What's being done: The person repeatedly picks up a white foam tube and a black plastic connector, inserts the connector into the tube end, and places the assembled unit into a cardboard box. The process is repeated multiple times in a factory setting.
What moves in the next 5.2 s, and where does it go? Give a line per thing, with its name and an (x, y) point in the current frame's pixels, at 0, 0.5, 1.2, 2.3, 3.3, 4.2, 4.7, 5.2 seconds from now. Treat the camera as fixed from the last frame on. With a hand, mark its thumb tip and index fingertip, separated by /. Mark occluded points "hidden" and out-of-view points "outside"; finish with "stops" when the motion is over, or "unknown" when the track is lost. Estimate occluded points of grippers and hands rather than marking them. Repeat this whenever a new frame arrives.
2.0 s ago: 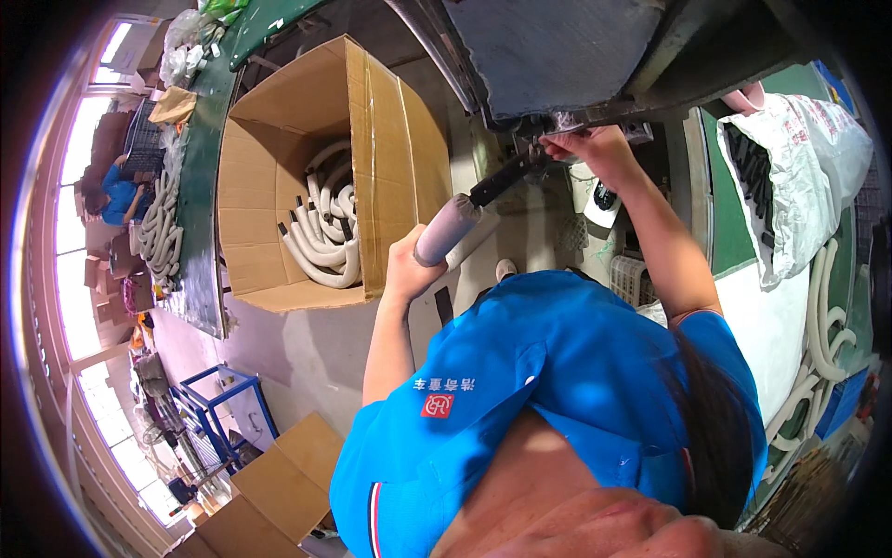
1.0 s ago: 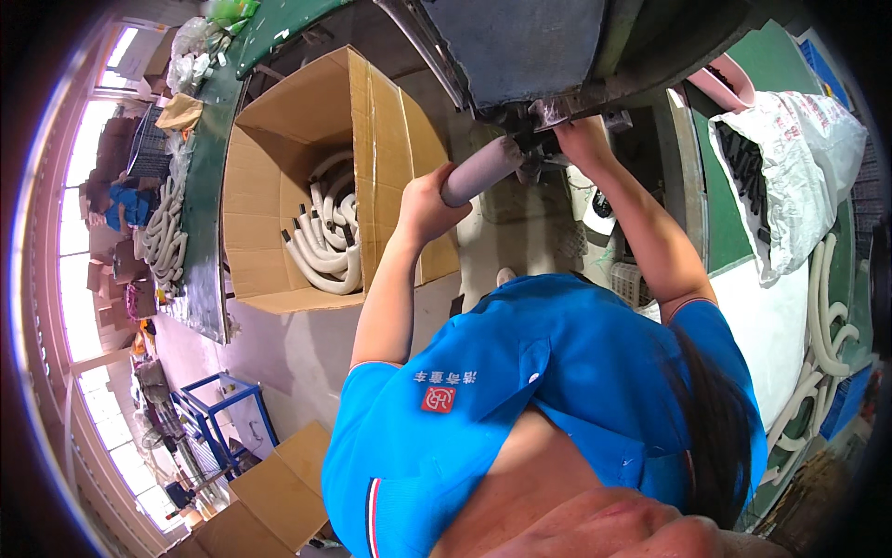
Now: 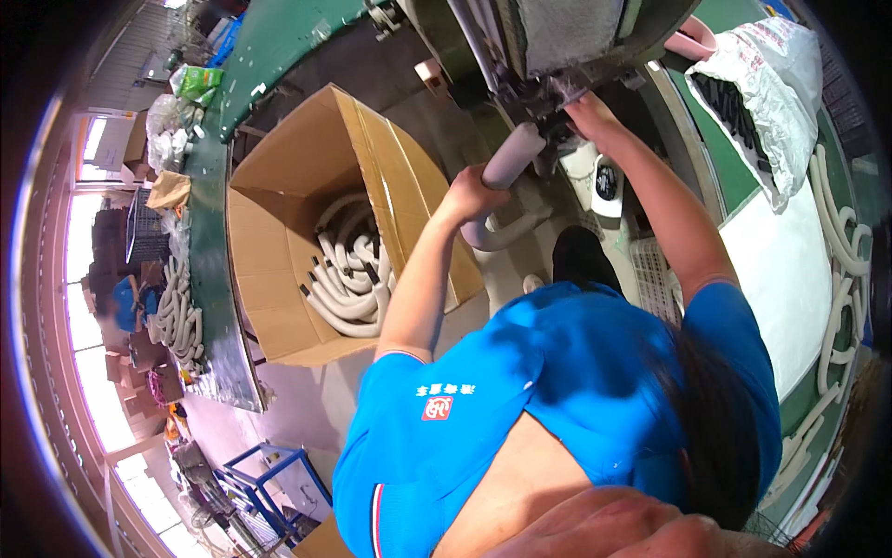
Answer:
curved white foam tube with black end: (499, 170) (497, 172) (500, 285) (615, 258) (585, 227) (546, 241) (541, 242) (549, 278)
black plastic connector: hidden hidden hidden hidden (700, 128) (641, 150) (645, 151) (629, 204)
left hand: (504, 201)/(496, 182) (499, 198)/(491, 177) (490, 304)/(497, 269) (482, 232)/(477, 226) (597, 243)/(583, 209) (561, 258)/(549, 225) (553, 262)/(543, 226) (553, 294)/(545, 266)
right hand: (559, 94)/(558, 105) (561, 95)/(566, 117) (577, 229)/(579, 261) (631, 249)/(601, 233) (709, 137)/(703, 125) (651, 160)/(625, 146) (648, 138)/(647, 141) (640, 174)/(638, 186)

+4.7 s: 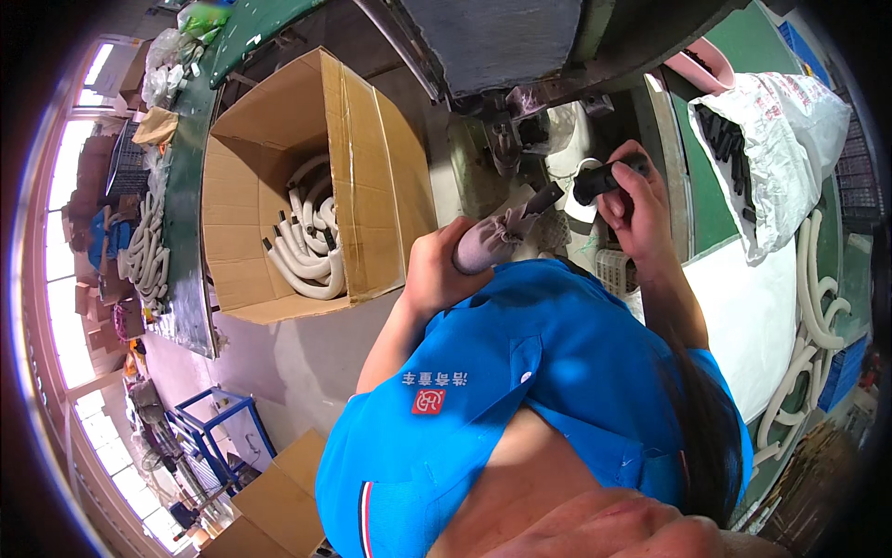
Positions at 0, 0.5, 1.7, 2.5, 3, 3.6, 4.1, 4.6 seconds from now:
curved white foam tube with black end: (478, 247) (481, 282) (448, 183) (452, 214) (443, 225) (448, 200) (448, 167) (469, 165)
black plastic connector: (606, 179) (572, 231) (521, 144) (530, 166) (514, 176) (521, 151) (522, 140) (532, 139)
left hand: (486, 268)/(484, 231) (482, 299)/(479, 271) (452, 207)/(452, 175) (455, 231)/(455, 204) (449, 244)/(446, 215) (451, 221)/(448, 185) (446, 186)/(445, 152) (467, 188)/(462, 157)
right hand: (614, 166)/(612, 169) (592, 203)/(588, 214) (527, 113)/(529, 108) (526, 119)/(530, 111) (520, 126)/(514, 126) (538, 114)/(537, 121) (532, 121)/(527, 101) (541, 109)/(539, 109)

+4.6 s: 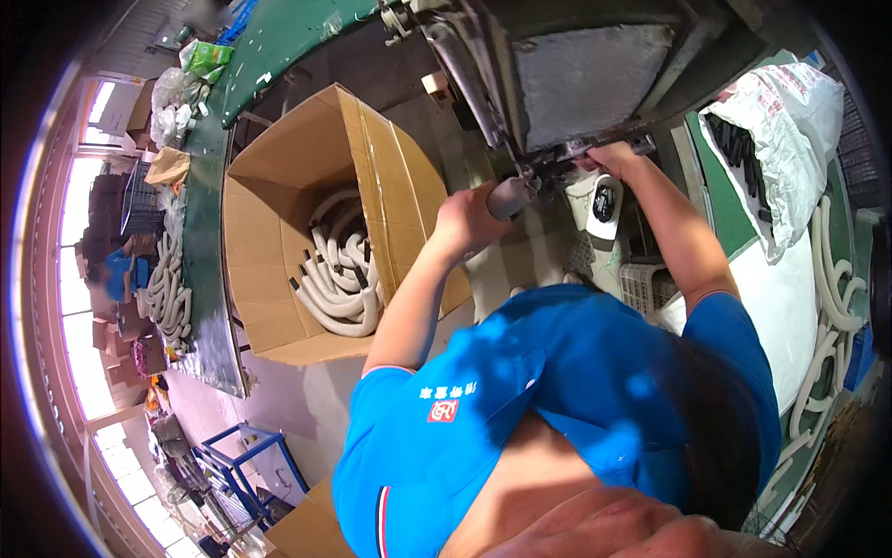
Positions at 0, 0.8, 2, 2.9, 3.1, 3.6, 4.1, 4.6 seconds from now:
curved white foam tube with black end: (505, 199) (507, 186) (513, 271) (607, 290) (597, 335) (504, 277) (458, 300) (274, 326)
black plastic connector: (560, 169) (565, 157) (575, 205) (658, 213) (672, 318) (606, 340) (575, 328) (330, 248)
left hand: (505, 223)/(496, 192) (499, 204)/(493, 181) (531, 299)/(523, 249) (614, 309)/(615, 262) (593, 342)/(605, 313) (577, 333)/(581, 318) (498, 322)/(505, 305) (321, 306)/(306, 286)
right hand: (565, 137)/(561, 137) (562, 134)/(559, 138) (614, 215)/(616, 205) (638, 309)/(662, 266) (705, 287)/(682, 282) (606, 328)/(613, 329) (584, 302)/(586, 314) (558, 255)/(568, 276)

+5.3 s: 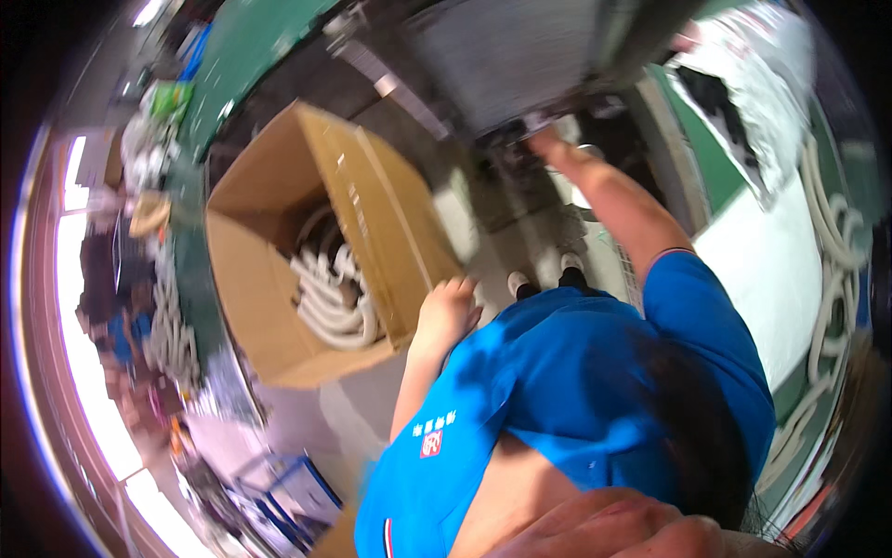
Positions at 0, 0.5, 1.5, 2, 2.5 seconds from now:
pair of curved white foam tubes: (824, 216) (824, 216) (794, 270) (721, 317) (721, 317)
curved white foam tube: hidden (833, 312) (833, 312) (804, 323) (723, 310)
left hand: (484, 308)/(479, 281) (533, 275)/(536, 251) (661, 268)/(661, 250) (682, 279)/(684, 256) (700, 241)/(687, 234)
right hand: (512, 129)/(510, 126) (750, 192)/(760, 187) (781, 257)/(799, 216) (798, 298)/(808, 289) (808, 217)/(824, 209)

